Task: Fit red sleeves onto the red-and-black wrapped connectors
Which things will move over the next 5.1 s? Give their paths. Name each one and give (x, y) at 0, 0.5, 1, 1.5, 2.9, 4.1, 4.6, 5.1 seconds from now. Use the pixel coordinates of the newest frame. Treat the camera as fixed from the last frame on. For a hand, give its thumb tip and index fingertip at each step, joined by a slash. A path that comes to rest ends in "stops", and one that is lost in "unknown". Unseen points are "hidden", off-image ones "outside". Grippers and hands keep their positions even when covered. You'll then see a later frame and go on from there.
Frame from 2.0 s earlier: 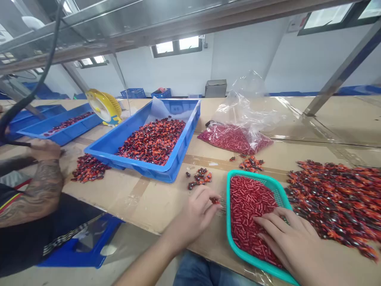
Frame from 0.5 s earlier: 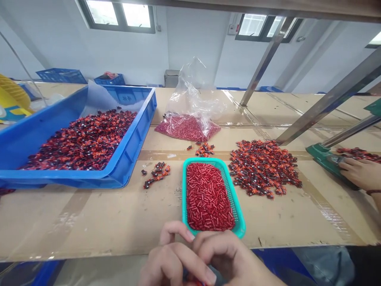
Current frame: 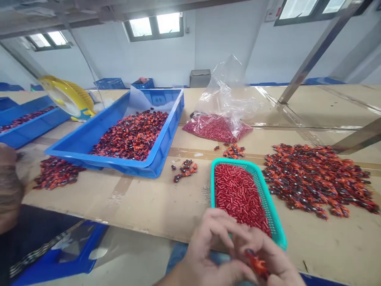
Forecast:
red-and-black wrapped connector: (177, 178) (178, 177) (187, 203) (201, 228) (231, 266) hidden hidden hidden
red-and-black wrapped connector: hidden hidden (182, 175) (182, 175) (182, 175) (199, 209) (216, 226) (229, 242)
left hand: (244, 265)/(225, 249) (183, 176)/(181, 175) (190, 208)/(189, 196) (202, 231)/(206, 224) (235, 271)/outside (201, 212)/(199, 208) (216, 233)/(207, 215) (226, 249)/(226, 238)

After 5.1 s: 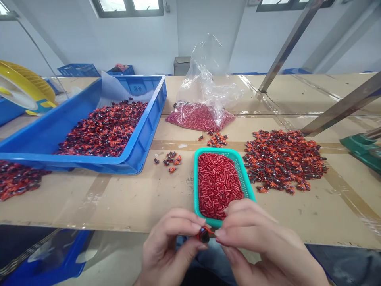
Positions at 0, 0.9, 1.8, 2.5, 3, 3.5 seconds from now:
red-and-black wrapped connector: (203, 234) (211, 239) (215, 239) (223, 212) hidden hidden
red-and-black wrapped connector: (172, 169) (172, 169) (172, 169) (172, 169) (174, 171) (184, 208)
red sleeve: (212, 234) (217, 243) hidden hidden hidden hidden
left hand: (203, 239)/(201, 230) (207, 242)/(196, 272) (207, 240)/(208, 263) (204, 214)/(203, 213) (175, 175)/(180, 170) (189, 214)/(186, 205)
right hand: (223, 235)/(214, 244) (215, 242)/(221, 245) (215, 244)/(200, 229) (226, 208)/(213, 203) (248, 175)/(244, 166) (223, 190)/(221, 195)

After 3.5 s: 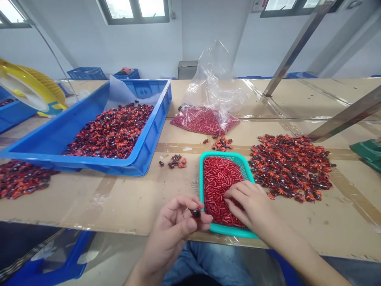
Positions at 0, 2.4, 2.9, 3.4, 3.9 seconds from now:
red-and-black wrapped connector: (195, 213) (239, 274) hidden hidden hidden
red-and-black wrapped connector: hidden hidden hidden (192, 206) (207, 233)
right hand: (230, 195)/(227, 199) (244, 283)/(221, 268) (266, 181)/(269, 171) (228, 191)/(227, 198) (232, 234)/(228, 234)

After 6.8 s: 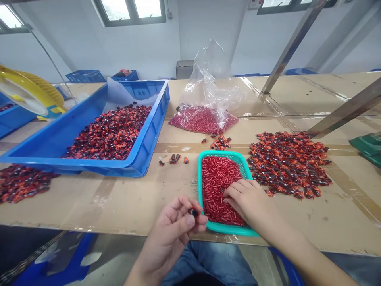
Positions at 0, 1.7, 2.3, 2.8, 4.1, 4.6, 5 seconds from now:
red-and-black wrapped connector: (186, 160) (186, 160) (191, 182) (199, 216) (212, 244) (230, 280) hidden
left hand: (197, 216)/(191, 209) (223, 263)/(234, 253) (194, 163)/(193, 161) (213, 228)/(203, 217) (210, 233)/(211, 263) (228, 270)/(242, 259) (180, 167)/(179, 163)
right hand: (225, 192)/(227, 198) (226, 276)/(212, 256) (252, 185)/(250, 175) (227, 190)/(226, 197) (222, 247)/(224, 254) outside/(218, 282) unknown

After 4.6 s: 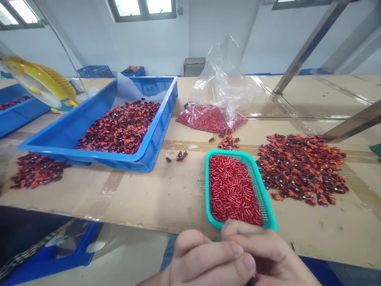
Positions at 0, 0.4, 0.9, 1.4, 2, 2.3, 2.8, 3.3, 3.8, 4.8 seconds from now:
red-and-black wrapped connector: hidden hidden (197, 186) (201, 214) (220, 231) (225, 234) hidden hidden hidden hidden
red-and-black wrapped connector: hidden hidden (179, 152) (179, 152) (179, 152) (179, 152) (179, 152) hidden hidden (218, 241)
left hand: (240, 268)/(256, 259) (186, 164)/(186, 160) (195, 182)/(196, 175) (209, 223)/(197, 214) (204, 230)/(210, 265) (213, 232)/(216, 262) (223, 244)/(230, 250) (186, 160)/(186, 154) (186, 160)/(183, 159) (224, 248)/(217, 241)

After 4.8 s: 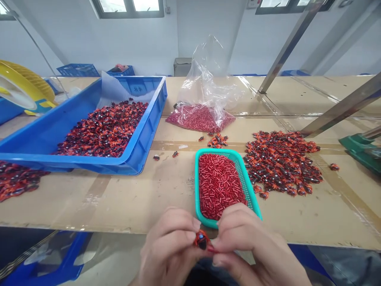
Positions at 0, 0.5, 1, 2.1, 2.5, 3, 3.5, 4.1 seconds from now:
red-and-black wrapped connector: (201, 240) (211, 255) (232, 268) hidden hidden hidden hidden hidden
red-and-black wrapped connector: (175, 154) (175, 154) (175, 154) (192, 201) (204, 226) (217, 237) hidden hidden
right hand: (214, 257)/(216, 254) (201, 279)/(201, 234) (232, 280)/(211, 254) (223, 189)/(224, 193) (227, 216)/(228, 224) (218, 234)/(222, 233) (236, 245)/(220, 221) (263, 179)/(267, 175)

